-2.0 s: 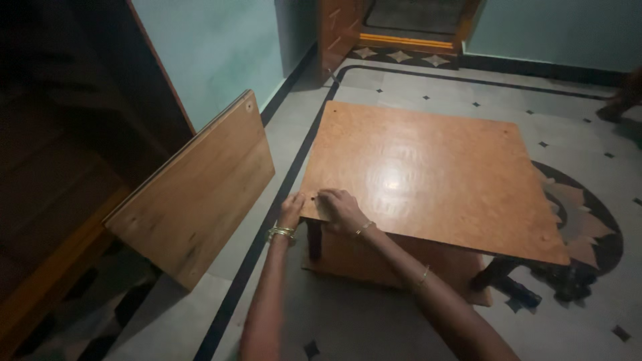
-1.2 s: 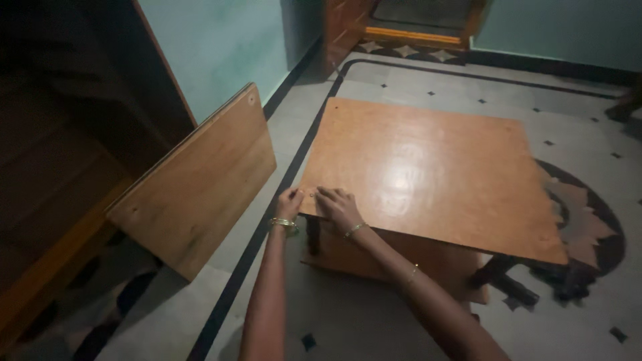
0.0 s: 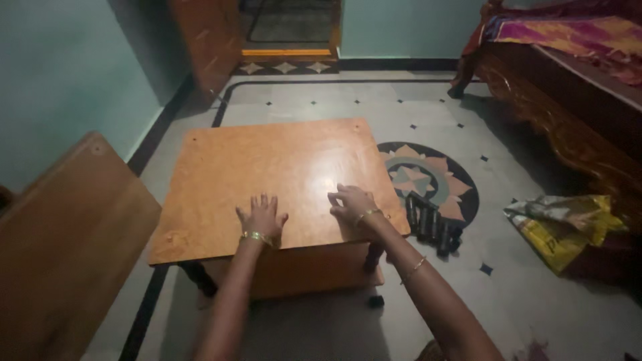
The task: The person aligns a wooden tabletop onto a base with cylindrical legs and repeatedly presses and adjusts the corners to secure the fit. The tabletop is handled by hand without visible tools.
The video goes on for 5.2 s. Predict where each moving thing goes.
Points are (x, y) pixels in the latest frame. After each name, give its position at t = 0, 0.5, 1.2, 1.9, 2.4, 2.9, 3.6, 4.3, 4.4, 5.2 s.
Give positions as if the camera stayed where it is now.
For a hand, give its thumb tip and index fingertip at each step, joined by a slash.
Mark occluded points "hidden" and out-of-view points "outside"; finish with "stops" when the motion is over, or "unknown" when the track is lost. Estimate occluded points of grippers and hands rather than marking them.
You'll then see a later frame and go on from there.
orange-brown wooden tabletop: (278, 180) (278, 189) (282, 194) (277, 185) (279, 190) (279, 191) (284, 176) stops
left hand: (285, 214)/(274, 194) (288, 215)/(279, 194) (289, 224)/(280, 203) (332, 164)/(322, 144) (331, 172)/(322, 153) (348, 150)/(336, 139) (362, 114)/(356, 108) (364, 120)/(358, 116) (364, 119)/(357, 116) (364, 115)/(357, 112)
right hand: (333, 211)/(336, 204) (343, 215)/(344, 196) (364, 229)/(368, 223) (362, 155)/(376, 138) (364, 161)/(376, 145) (366, 127)/(375, 144) (378, 118)/(362, 126) (367, 128)/(364, 134) stops

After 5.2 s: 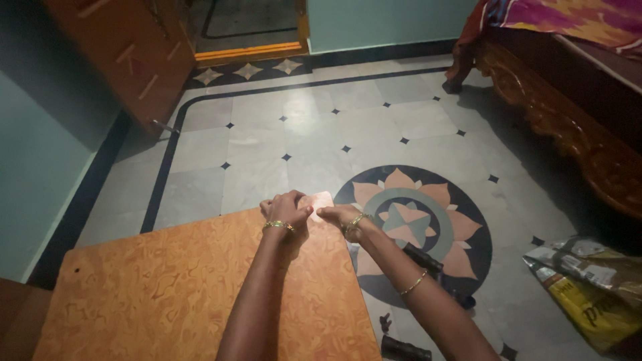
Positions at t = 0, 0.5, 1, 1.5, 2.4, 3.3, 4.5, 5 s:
right hand: (320, 210)/(318, 214) (320, 213)/(319, 217) (320, 214)/(327, 225) (323, 213)/(320, 215) stops

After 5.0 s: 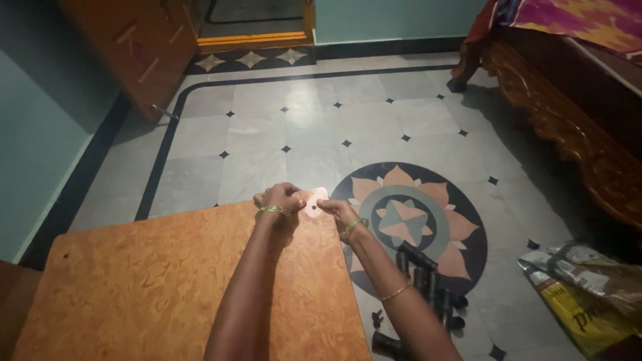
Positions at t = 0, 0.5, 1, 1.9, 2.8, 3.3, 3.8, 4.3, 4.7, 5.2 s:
orange-brown wooden tabletop: (189, 310) (191, 310) (191, 306) (188, 308) (191, 302) (184, 318) (180, 323) (185, 329) (192, 331) (192, 319)
left hand: (304, 200)/(300, 195) (309, 202)/(306, 196) (309, 200)/(306, 195) (306, 202)/(303, 196) (305, 201)/(297, 187) (294, 245)/(301, 221) (301, 259)/(297, 233) (297, 259)/(295, 233) (303, 261)/(297, 234) (312, 236)/(304, 212)
right hand: (321, 201)/(315, 205) (323, 196)/(313, 203) (317, 205)/(310, 207) (317, 205)/(315, 210) (337, 210)/(327, 213) (329, 229)/(336, 216) (315, 251)/(325, 219) (316, 240)/(324, 212) (333, 205)/(328, 211) (323, 200)/(331, 214)

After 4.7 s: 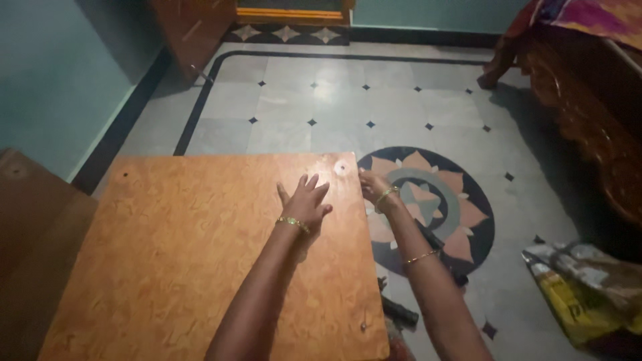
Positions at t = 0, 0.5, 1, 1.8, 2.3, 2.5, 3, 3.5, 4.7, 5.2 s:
orange-brown wooden tabletop: (227, 256) (231, 243) (226, 245) (237, 253) (245, 238) (244, 245) (253, 243) (249, 240) (249, 233) (255, 234)
left hand: (330, 209)/(327, 185) (341, 188)/(335, 168) (337, 188)/(332, 168) (258, 210)/(247, 191) (143, 195)/(112, 179) (133, 195)/(123, 187) (140, 183)/(137, 170) (130, 174)/(138, 165) (113, 156)/(139, 160) (124, 158)/(130, 177)
right hand: (360, 170)/(354, 176) (352, 163)/(358, 176) (351, 165)/(360, 180) (297, 199)/(300, 193) (234, 200)/(239, 182) (201, 211)/(200, 179) (191, 181)/(198, 174) (144, 183)/(153, 155) (119, 162)/(152, 160) (120, 164)/(151, 162)

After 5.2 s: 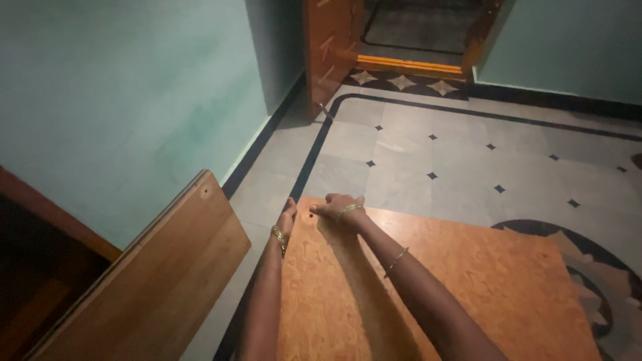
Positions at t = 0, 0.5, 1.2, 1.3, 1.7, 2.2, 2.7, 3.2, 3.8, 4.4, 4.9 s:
orange-brown wooden tabletop: (426, 306) (439, 312) (424, 309) (428, 311) (429, 316) (434, 319) (432, 320) (437, 306) (430, 317) (432, 316) (427, 308)
left hand: (291, 197)/(293, 215) (307, 196)/(310, 194) (307, 195)/(306, 207) (312, 198)/(303, 212) (323, 244)/(295, 232) (322, 280)/(296, 264) (320, 280)/(295, 272) (295, 233)/(299, 225) (317, 225)/(322, 228) (321, 226)/(327, 224) (312, 231)/(321, 231)
right hand: (311, 209)/(328, 209) (365, 253)/(367, 216) (362, 254)/(367, 219) (367, 246)/(369, 228) (421, 231)/(396, 225) (414, 231)/(392, 231) (370, 248)/(372, 232) (324, 216)/(330, 199) (308, 217)/(322, 205) (312, 221)/(327, 207) (317, 219)/(325, 203)

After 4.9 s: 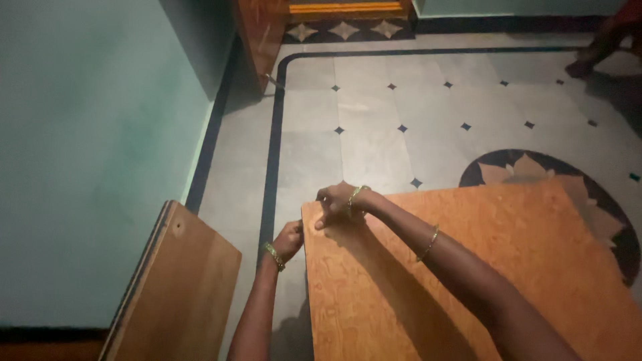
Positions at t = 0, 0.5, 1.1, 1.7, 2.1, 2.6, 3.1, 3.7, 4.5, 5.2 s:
left hand: (309, 232)/(318, 229) (307, 231)/(312, 224) (319, 231)/(314, 222) (310, 224)/(317, 219) (315, 221)/(318, 225) (318, 222)/(316, 218) (314, 215)/(314, 217) (296, 212)/(310, 217) (313, 224)/(309, 211) (309, 225)/(314, 211)
right hand: (321, 225)/(320, 201) (320, 225)/(323, 202) (320, 225)/(325, 200) (321, 221)/(325, 200) (336, 211)/(337, 194) (351, 223)/(352, 198) (322, 217)/(332, 200) (312, 223)/(307, 199) (322, 224)/(309, 207) (324, 221)/(319, 189)

